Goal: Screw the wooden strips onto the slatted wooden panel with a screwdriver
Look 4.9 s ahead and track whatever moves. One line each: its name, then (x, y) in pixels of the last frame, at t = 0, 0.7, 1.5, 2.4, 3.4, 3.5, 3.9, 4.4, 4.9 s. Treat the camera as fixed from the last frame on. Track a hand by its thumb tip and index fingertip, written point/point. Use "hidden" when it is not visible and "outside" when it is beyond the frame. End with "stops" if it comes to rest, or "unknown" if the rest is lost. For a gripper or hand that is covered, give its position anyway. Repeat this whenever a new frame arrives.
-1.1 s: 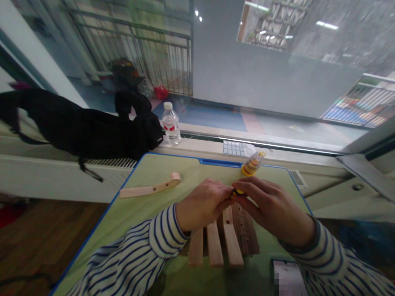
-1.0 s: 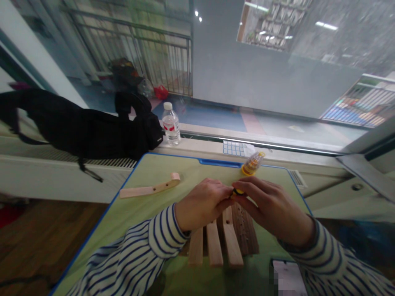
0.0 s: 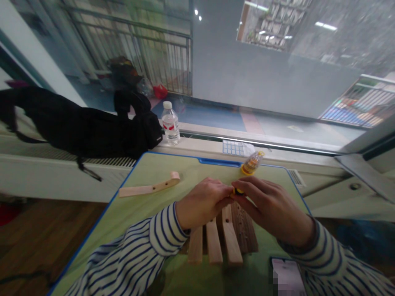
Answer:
right hand: (236, 200)/(232, 191) (243, 198)/(232, 181) (238, 197)/(233, 189) (238, 200)/(231, 192) (236, 202)/(225, 188) (237, 201)/(226, 188) (233, 201)/(228, 190) (236, 203)/(229, 182) (240, 199)/(233, 188)

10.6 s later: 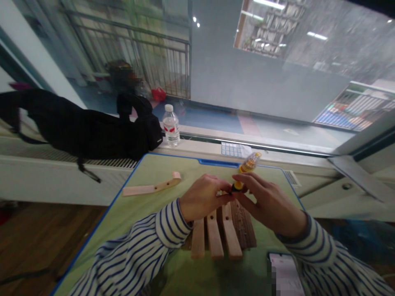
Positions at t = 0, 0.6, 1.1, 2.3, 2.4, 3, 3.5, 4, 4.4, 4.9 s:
right hand: (238, 196)/(232, 181) (238, 197)/(234, 189) (237, 198)/(232, 185) (235, 199)/(229, 186) (237, 199)/(229, 183) (236, 195)/(232, 187) stops

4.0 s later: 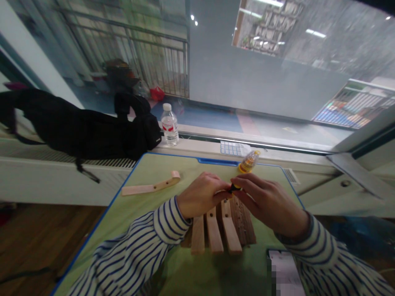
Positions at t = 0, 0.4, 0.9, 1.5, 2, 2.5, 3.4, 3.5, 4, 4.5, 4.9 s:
right hand: (238, 194)/(231, 185) (236, 193)/(232, 185) (238, 196)/(229, 185) (236, 192)/(232, 185) (242, 191)/(231, 183) (239, 192)/(230, 183) (238, 194)/(229, 176) (240, 194)/(228, 181) (236, 196)/(232, 186) (237, 194)/(232, 183) (240, 194)/(231, 186)

